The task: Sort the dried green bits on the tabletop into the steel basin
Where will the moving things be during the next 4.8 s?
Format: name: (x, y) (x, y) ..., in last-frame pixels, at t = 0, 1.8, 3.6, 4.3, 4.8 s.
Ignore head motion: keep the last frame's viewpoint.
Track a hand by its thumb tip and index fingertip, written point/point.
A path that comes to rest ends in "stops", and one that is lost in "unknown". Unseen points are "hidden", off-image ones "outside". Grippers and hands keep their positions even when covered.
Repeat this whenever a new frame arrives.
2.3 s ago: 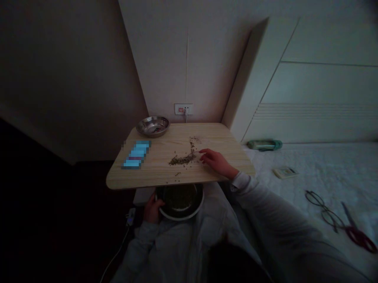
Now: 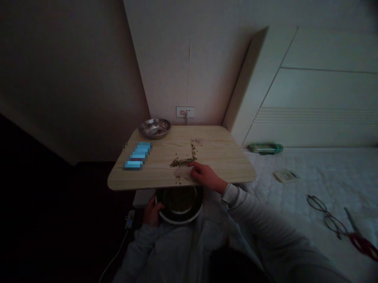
translucent plastic scraper: (184, 172) (197, 167) (201, 163) (192, 178) (204, 158)
right hand: (194, 172)/(188, 167) (208, 168)/(203, 163) (210, 164)/(205, 159) (201, 177)/(195, 173) (214, 161)/(209, 156)

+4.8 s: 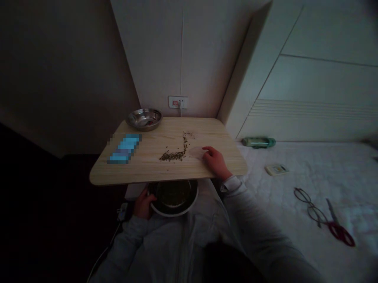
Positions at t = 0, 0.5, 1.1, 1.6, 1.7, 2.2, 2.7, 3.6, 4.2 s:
translucent plastic scraper: (197, 153) (191, 156) (188, 163) (181, 169) (179, 172) (188, 163) (190, 156) (184, 165) (193, 158)
right hand: (206, 156)/(202, 151) (201, 159)/(196, 154) (197, 164)/(193, 158) (192, 170)/(186, 164) (190, 172)/(184, 167) (197, 164)/(191, 158) (199, 159)/(194, 154) (195, 165)/(190, 159) (203, 160)/(198, 155)

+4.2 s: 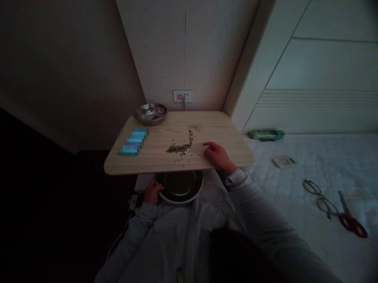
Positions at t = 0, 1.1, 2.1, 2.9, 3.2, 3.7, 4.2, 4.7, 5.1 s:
translucent plastic scraper: (198, 149) (194, 153) (186, 155) (178, 156) (178, 157) (178, 159) (176, 164) (182, 155) (197, 130)
right hand: (208, 151)/(203, 146) (203, 155)/(199, 149) (196, 155)/(190, 149) (188, 154)/(183, 149) (188, 154)/(183, 149) (187, 157)/(181, 152) (187, 160)/(180, 156) (190, 153)/(186, 149) (204, 131)/(202, 127)

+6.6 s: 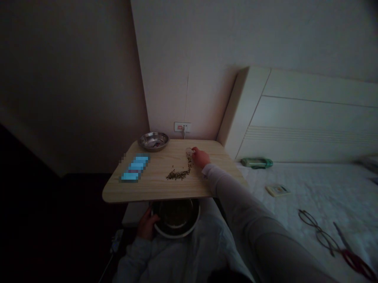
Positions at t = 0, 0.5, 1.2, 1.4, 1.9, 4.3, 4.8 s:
translucent plastic scraper: (190, 153) (180, 164) (179, 164) (177, 171) (177, 172) (176, 182) (172, 186)
right hand: (194, 154)/(193, 151) (186, 163)/(184, 161) (186, 166)/(183, 163) (185, 171)/(181, 168) (184, 173)/(181, 170) (185, 183)/(178, 181) (182, 185)/(176, 184)

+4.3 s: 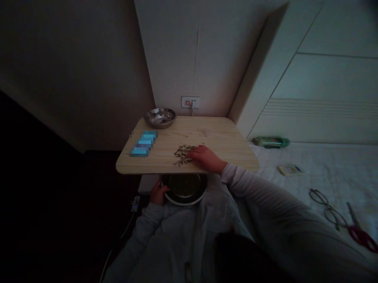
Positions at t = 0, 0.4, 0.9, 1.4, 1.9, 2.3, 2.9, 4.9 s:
translucent plastic scraper: (183, 158) (180, 161) (190, 163) (201, 156) (196, 163) (194, 167) (208, 140) (201, 141)
right hand: (192, 159)/(186, 157) (189, 161)/(183, 159) (201, 161)/(195, 160) (210, 156)/(205, 153) (206, 163)/(201, 161) (204, 167)/(198, 163) (216, 141)/(212, 138) (209, 144)/(205, 140)

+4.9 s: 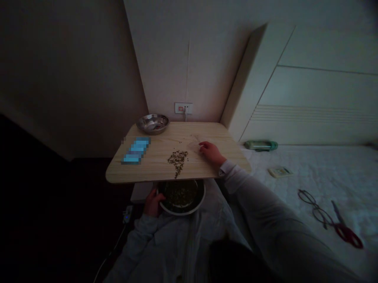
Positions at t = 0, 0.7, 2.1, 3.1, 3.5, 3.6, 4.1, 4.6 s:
translucent plastic scraper: (194, 147) (188, 164) (185, 137) (176, 166) (174, 173) (174, 173) (176, 169) (169, 173)
right hand: (203, 149)/(199, 146) (197, 164)/(192, 161) (192, 137)/(189, 135) (185, 167)/(181, 165) (185, 171)/(180, 170) (185, 172)/(180, 170) (185, 170)/(180, 168) (179, 175)/(176, 172)

